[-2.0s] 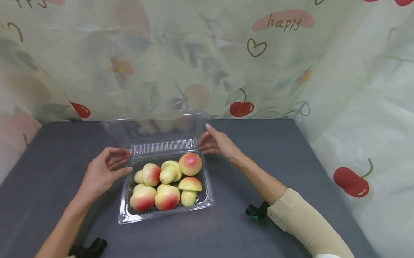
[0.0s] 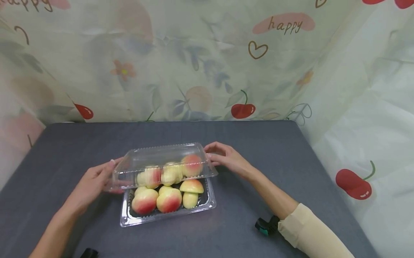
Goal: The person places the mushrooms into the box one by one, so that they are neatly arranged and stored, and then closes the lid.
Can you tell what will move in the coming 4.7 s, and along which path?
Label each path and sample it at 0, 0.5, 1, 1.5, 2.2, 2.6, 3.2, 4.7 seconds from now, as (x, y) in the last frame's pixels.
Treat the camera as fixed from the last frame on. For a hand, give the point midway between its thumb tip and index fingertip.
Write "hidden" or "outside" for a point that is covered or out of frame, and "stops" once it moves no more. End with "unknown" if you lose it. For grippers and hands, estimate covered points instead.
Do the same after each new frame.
clear plastic hinged box lid: (163, 165) (165, 174) (166, 181) stops
left hand: (126, 160) (129, 167) (129, 177) (129, 191) (132, 200) (132, 200) (131, 198) (131, 196)
right hand: (205, 152) (205, 159) (208, 167) (209, 176) (209, 183) stops

